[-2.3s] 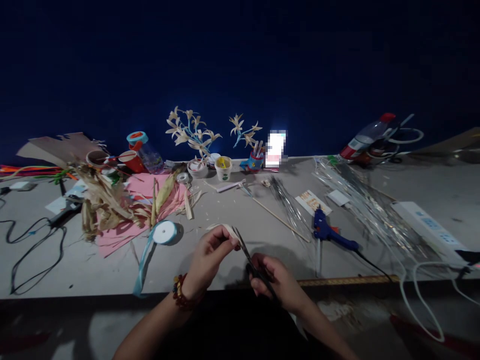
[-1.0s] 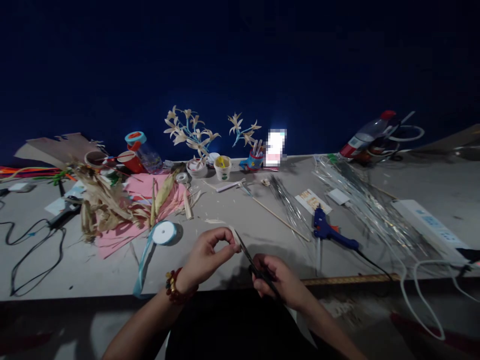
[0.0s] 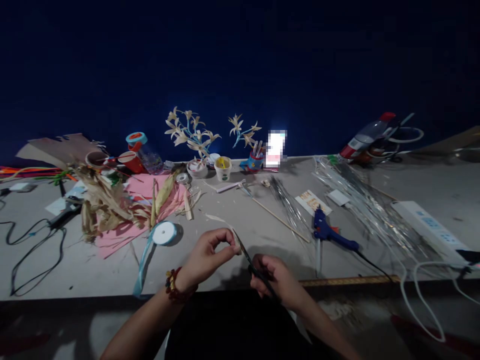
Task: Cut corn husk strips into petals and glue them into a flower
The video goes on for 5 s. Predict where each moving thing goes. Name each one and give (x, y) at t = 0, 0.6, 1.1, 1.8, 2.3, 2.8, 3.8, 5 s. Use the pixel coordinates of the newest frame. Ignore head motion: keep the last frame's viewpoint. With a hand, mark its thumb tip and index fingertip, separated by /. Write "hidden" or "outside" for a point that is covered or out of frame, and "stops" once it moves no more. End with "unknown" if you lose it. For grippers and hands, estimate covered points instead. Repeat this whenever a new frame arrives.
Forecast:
black-handled scissors: (251, 264) (251, 264) (253, 255) (245, 226) (252, 224) (251, 235) (248, 260) (249, 260)
small corn husk petal: (237, 244) (237, 244) (233, 239) (235, 242) (235, 237) (225, 230) (225, 233) (232, 242)
left hand: (242, 245)/(233, 251) (240, 248)/(233, 253) (238, 243)/(231, 247) (235, 245)/(231, 244) (238, 239)/(234, 241) (228, 229)/(223, 233) (229, 233)/(224, 238) (237, 244)/(230, 247)
right hand: (248, 279)/(260, 277) (249, 280)/(263, 279) (246, 266)/(262, 269) (235, 246)/(245, 234) (235, 241)/(244, 234) unknown

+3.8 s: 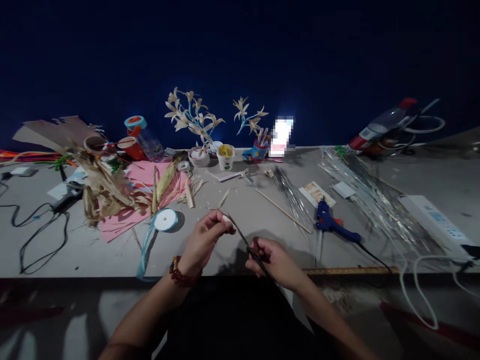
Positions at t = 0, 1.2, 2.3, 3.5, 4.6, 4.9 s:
black-handled scissors: (250, 248) (250, 248) (253, 243) (252, 230) (246, 226) (246, 226)
small corn husk petal: (227, 221) (234, 230) (234, 230) (232, 227) (245, 232) (244, 233)
left hand: (231, 222)/(226, 226) (239, 232)/(232, 235) (238, 231)/(231, 233) (238, 229)/(231, 232) (243, 232)/(241, 236) (241, 233)/(240, 238)
right hand: (241, 263)/(256, 258) (246, 268)/(259, 261) (245, 255)/(263, 254) (267, 237)/(267, 234) (248, 233)/(249, 235) (248, 234)/(247, 238)

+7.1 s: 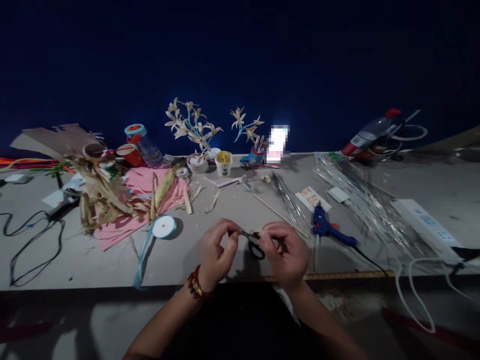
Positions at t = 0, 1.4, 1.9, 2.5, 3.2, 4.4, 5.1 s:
small corn husk petal: (257, 235) (248, 235) (251, 236) (246, 237) stops
left hand: (238, 234)/(242, 238) (237, 240)/(241, 247) (238, 241)/(242, 248) (239, 241)/(242, 248) (242, 238)/(244, 242) (238, 237)/(242, 241) (239, 237)/(240, 244)
right hand: (263, 234)/(262, 238) (259, 236)/(255, 233) (260, 236)/(257, 233) (253, 240)/(250, 241) (251, 236)/(250, 241) (254, 236)/(253, 241) (252, 238)/(250, 237)

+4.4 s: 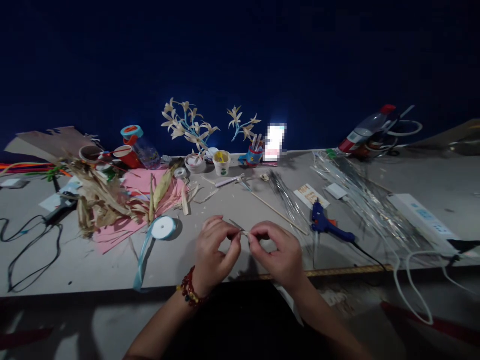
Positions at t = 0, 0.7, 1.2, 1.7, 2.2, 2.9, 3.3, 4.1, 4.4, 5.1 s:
left hand: (237, 236)/(241, 240) (238, 236)/(239, 243) (235, 235)/(237, 241) (235, 236)/(236, 242) (234, 235)/(236, 240) (229, 230)/(233, 232) (230, 231)/(234, 234) (239, 231)/(241, 236) stops

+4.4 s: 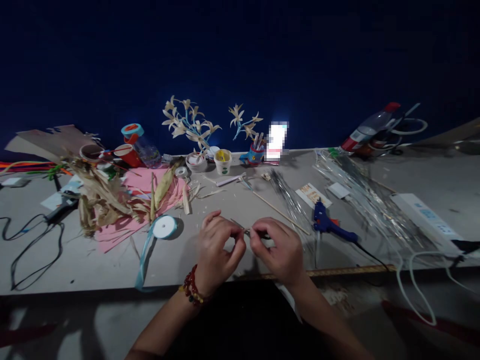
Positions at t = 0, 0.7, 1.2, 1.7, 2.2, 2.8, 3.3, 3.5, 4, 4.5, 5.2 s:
black-handled scissors: (248, 234) (248, 234) (248, 234) (248, 234) (248, 234) (248, 234) (248, 234) (248, 234) (252, 234) (253, 235) (244, 244)
small corn husk petal: (247, 231) (250, 231) (257, 230) (251, 210) (229, 189) (228, 190) stops
thin corn husk strip: (212, 194) (212, 194) (212, 194) (212, 194) (212, 194) (208, 193) (219, 219) (224, 221) (223, 223) (212, 220) (216, 221)
left hand: (239, 233)/(241, 239) (237, 231)/(240, 238) (234, 230)/(237, 236) (229, 230)/(232, 230) (224, 228)/(229, 229) (222, 228)/(226, 228) (229, 223)/(229, 230) (232, 227)/(232, 233) (230, 229)/(229, 235) (223, 226)/(223, 230) (229, 226)/(231, 228)
right hand: (256, 231)/(253, 236) (257, 233)/(254, 231) (263, 234)/(261, 230) (253, 212)/(251, 213) (234, 188)/(233, 190) (224, 188)/(223, 190) (239, 234)/(233, 232) (247, 235)/(244, 228) (258, 244)/(255, 238) (265, 245)/(263, 242) (248, 262)/(248, 259)

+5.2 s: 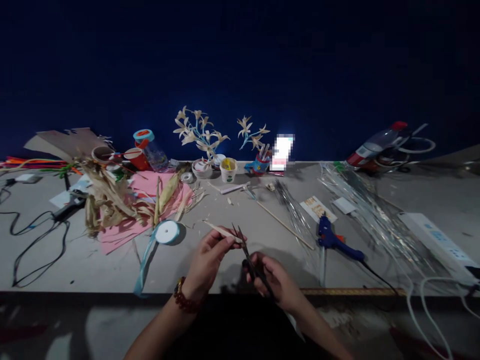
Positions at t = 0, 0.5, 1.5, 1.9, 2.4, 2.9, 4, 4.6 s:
black-handled scissors: (248, 257) (250, 258) (254, 265) (254, 266) (254, 265) (255, 265) (241, 228) (255, 225)
thin corn husk strip: (223, 232) (227, 233) (237, 234) (238, 236) (238, 235) (238, 237) (231, 251) (234, 241)
left hand: (233, 237)/(235, 239) (236, 238)/(237, 240) (243, 245)/(236, 254) (243, 247)/(235, 258) (242, 247)/(234, 256) (241, 245)/(235, 255) (232, 257)/(229, 259) (234, 241)/(232, 241)
right hand: (251, 276)/(250, 271) (253, 280)/(253, 274) (258, 286)/(259, 277) (253, 290)/(260, 277) (251, 286)/(262, 278) (251, 281)/(265, 277) (230, 250)/(240, 235) (238, 243)/(246, 235)

